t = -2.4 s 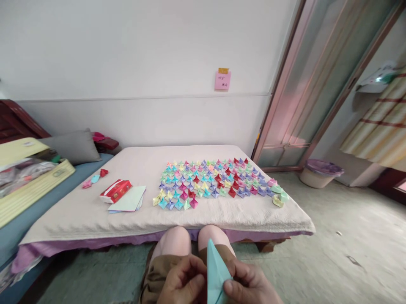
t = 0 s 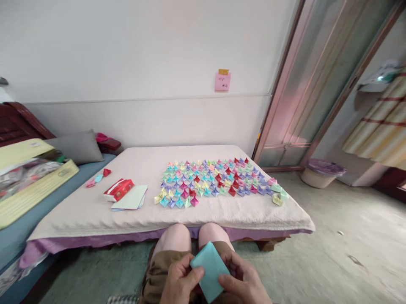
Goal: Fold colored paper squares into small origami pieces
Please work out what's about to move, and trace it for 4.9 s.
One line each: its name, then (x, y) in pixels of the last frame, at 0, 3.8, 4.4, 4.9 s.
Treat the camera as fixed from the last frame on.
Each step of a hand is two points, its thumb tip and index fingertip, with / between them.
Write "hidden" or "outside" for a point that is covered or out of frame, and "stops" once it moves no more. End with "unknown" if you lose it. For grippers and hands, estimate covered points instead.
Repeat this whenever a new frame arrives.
light blue origami paper: (211, 270) hidden hidden (216, 278)

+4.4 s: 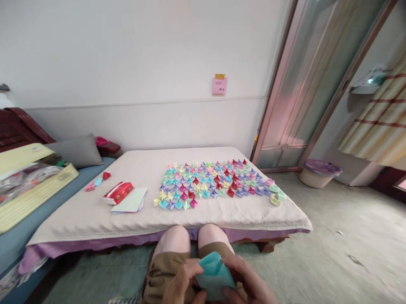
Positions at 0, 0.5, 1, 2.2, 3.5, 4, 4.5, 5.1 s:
light blue origami paper: hidden (214, 276) (214, 276) (211, 268) (217, 278) (215, 278) (212, 274) (207, 264)

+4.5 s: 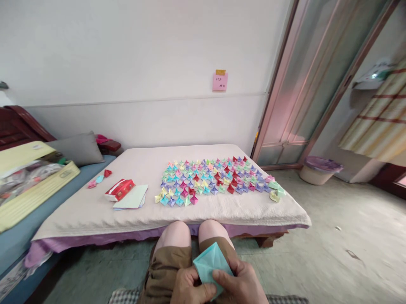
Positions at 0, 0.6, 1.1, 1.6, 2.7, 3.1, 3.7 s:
light blue origami paper: (213, 266) (207, 257) (209, 254) (207, 259) (220, 280) (212, 276) (219, 288)
left hand: (220, 286)/(220, 290) (201, 258)/(199, 266) (203, 257)/(204, 265) (215, 273)/(213, 286) (200, 270)/(202, 264) (210, 279)/(207, 289) (207, 274)/(211, 281)
right hand: (213, 271)/(216, 278) (214, 283)/(220, 300) (216, 275)/(209, 267) (215, 266)/(216, 268) (218, 285)/(218, 285) (212, 282)/(212, 284) (226, 278)/(224, 281)

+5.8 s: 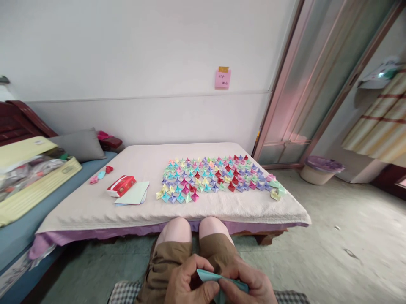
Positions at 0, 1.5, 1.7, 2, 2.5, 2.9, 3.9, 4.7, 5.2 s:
light blue origami paper: (219, 279) (212, 273) (211, 275) (211, 276) (209, 273) (212, 276) (217, 283) (216, 279) (214, 277)
left hand: (218, 282)/(213, 277) (217, 280)/(217, 294) (220, 282)/(219, 295) (221, 283)/(219, 296) (218, 278)/(212, 291) (215, 277)/(214, 291) (216, 294)/(215, 286) (212, 282)/(203, 281) (215, 283)/(213, 275)

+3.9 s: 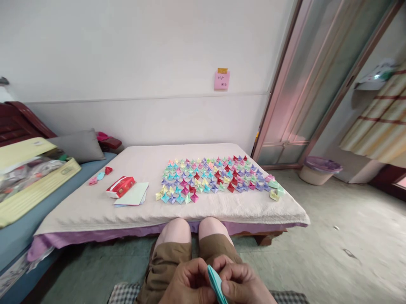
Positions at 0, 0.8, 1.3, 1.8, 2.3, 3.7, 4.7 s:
light blue origami paper: (216, 284) (215, 280) (213, 278) (213, 278) (214, 273) (214, 269) (213, 267)
left hand: (215, 294)/(215, 286) (211, 282)/(203, 282) (215, 283)/(212, 276) (214, 272)/(212, 272) (212, 272)/(205, 271) (208, 270)/(208, 281) (206, 278)/(201, 252)
right hand: (224, 289)/(223, 289) (224, 276)/(229, 283) (219, 272)/(226, 268) (216, 269)/(221, 279) (220, 273)/(223, 272) (221, 275)/(220, 285) (227, 268)/(228, 268)

